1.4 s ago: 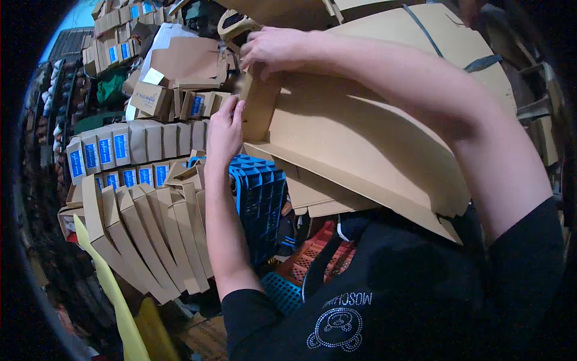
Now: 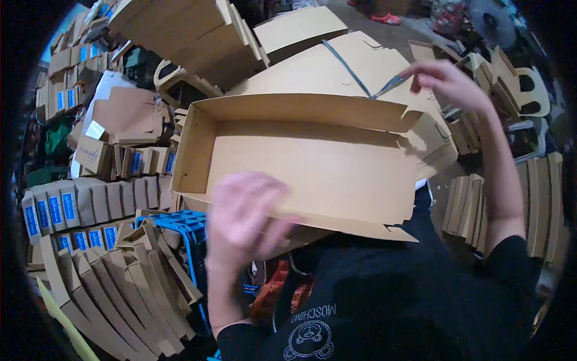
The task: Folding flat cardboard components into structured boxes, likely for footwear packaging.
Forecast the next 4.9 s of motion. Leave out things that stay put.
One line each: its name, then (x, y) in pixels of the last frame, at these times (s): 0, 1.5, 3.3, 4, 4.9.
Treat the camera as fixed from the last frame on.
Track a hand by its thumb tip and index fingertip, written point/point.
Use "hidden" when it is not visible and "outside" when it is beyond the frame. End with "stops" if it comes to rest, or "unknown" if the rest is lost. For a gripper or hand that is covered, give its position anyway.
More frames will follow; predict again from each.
brown cardboard shoe box: (302, 164) (283, 148) (285, 141) stops
left hand: (292, 208)/(284, 184) (311, 226)/(284, 208) (304, 203)/(303, 197) (306, 212)/(295, 205) (297, 215)/(294, 208)
right hand: (415, 86)/(407, 75) (384, 123)/(374, 90) (374, 122)/(366, 76) (382, 104)/(378, 76) (367, 112)/(352, 72)

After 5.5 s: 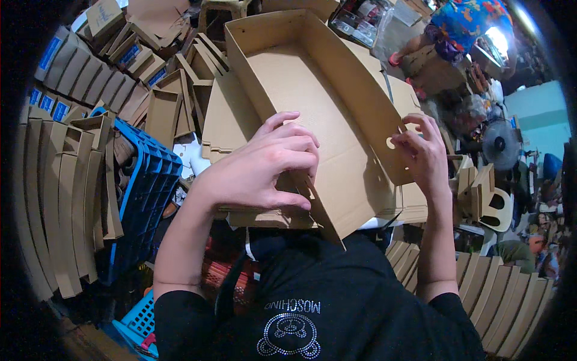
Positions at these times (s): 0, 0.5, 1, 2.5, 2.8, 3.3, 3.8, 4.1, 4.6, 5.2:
brown cardboard shoe box: (320, 119) (334, 129) (333, 127) (320, 127) (325, 126) (316, 120) (317, 120) (315, 117) (304, 109) (308, 114)
left hand: (306, 208)/(306, 182) (292, 198)/(285, 178) (303, 200)/(296, 185) (292, 206)/(289, 188) (295, 197)/(289, 175) (303, 191)/(307, 171) (305, 189)/(305, 176) (298, 193)/(299, 178) (288, 203)/(288, 186) (273, 121)/(244, 122)
right hand: (401, 142)/(399, 134) (469, 163)/(426, 142) (392, 193)/(380, 180) (503, 194)/(497, 176) (412, 238)/(420, 212) (324, 237)/(317, 209) (351, 226)/(354, 182) (427, 136)/(411, 106) (372, 156)/(386, 132) (348, 164)/(383, 164)

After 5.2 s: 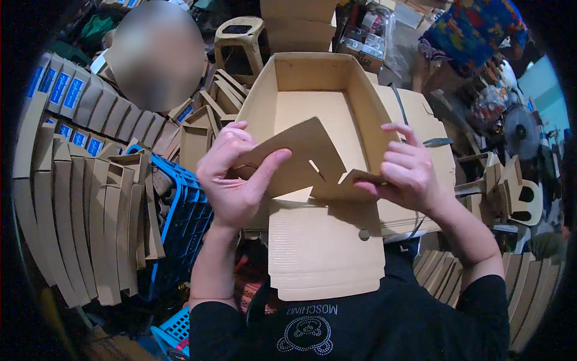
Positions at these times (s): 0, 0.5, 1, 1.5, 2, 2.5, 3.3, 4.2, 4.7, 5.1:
brown cardboard shoe box: (316, 144) (315, 134) (322, 130) (319, 127) (331, 124) (332, 133) (328, 119) (340, 118) (327, 138) (331, 145)
left hand: (287, 154)/(263, 158) (310, 168)/(286, 166) (321, 176)/(316, 166) (305, 167)/(308, 158) (315, 199)/(303, 188) (306, 198)/(299, 195) (306, 203)/(297, 162) (227, 116)/(230, 114) (205, 116)/(209, 102) (195, 117)/(209, 104)
right hand: (359, 183)/(391, 179) (352, 180)/(378, 175) (361, 175)/(383, 156) (379, 223)/(375, 203) (408, 208)/(447, 174) (418, 338)/(438, 327) (378, 144)/(380, 124) (475, 225)/(449, 149) (432, 166)/(440, 121) (426, 198)/(443, 124)

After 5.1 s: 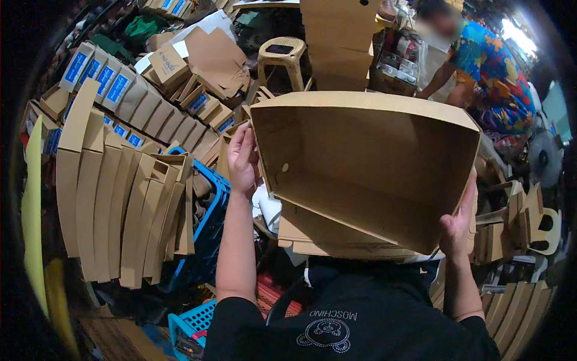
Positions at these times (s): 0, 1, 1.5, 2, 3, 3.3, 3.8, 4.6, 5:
left hand: (244, 129)/(257, 119) (260, 130)/(253, 123) (260, 132)/(252, 121) (256, 129)/(255, 119) (257, 133)/(251, 123) (252, 132)/(246, 128) (247, 131)/(245, 121) (249, 131)/(245, 120) (252, 131)/(252, 117)
right hand: (444, 217)/(465, 152) (418, 247)/(464, 152) (429, 235)/(465, 148) (439, 217)/(466, 147) (429, 225)/(464, 147) (425, 232)/(465, 148) (420, 248)/(462, 158) (393, 269)/(462, 175) (413, 254)/(471, 173)

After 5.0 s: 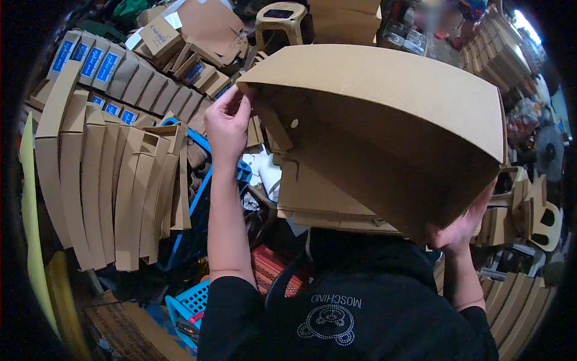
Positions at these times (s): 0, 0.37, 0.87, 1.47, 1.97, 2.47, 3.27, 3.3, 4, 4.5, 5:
left hand: (248, 93)/(247, 79) (244, 91)/(242, 81) (250, 93)/(245, 78) (246, 91)/(245, 81) (248, 92)/(246, 79) (252, 89)/(249, 80) (273, 104)/(243, 67) (272, 104)/(237, 67) (273, 96)/(239, 65) (269, 110)/(233, 66) (279, 116)/(254, 74)
right hand: (425, 234)/(488, 151) (430, 244)/(490, 155) (422, 243)/(481, 166) (433, 221)/(487, 143) (432, 222)/(485, 145) (422, 235)/(483, 158) (407, 230)/(485, 143) (407, 231)/(484, 144) (401, 238)/(477, 160) (398, 240)/(481, 158) (396, 238)/(478, 154)

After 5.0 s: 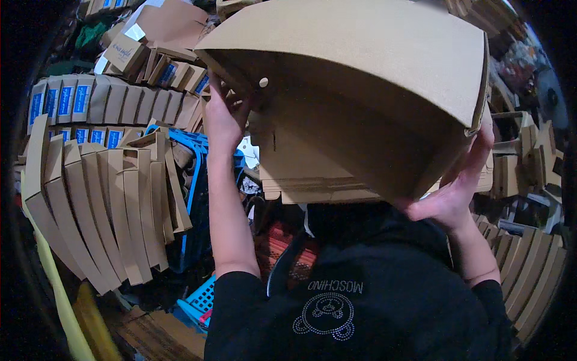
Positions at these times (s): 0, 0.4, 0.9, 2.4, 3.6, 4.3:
brown cardboard shoe box: (352, 92) (350, 93) (347, 91) (317, 82) stops
left hand: (250, 96)/(213, 62) (250, 94)/(214, 64) (249, 103)/(211, 69) (246, 97)/(224, 71) (244, 96)/(225, 73) (241, 90)/(228, 79)
right hand: (392, 211)/(477, 99) (385, 213)/(474, 97) (385, 207)/(471, 100) (369, 173)/(439, 78) (384, 176)/(445, 73) (375, 182)/(444, 81)

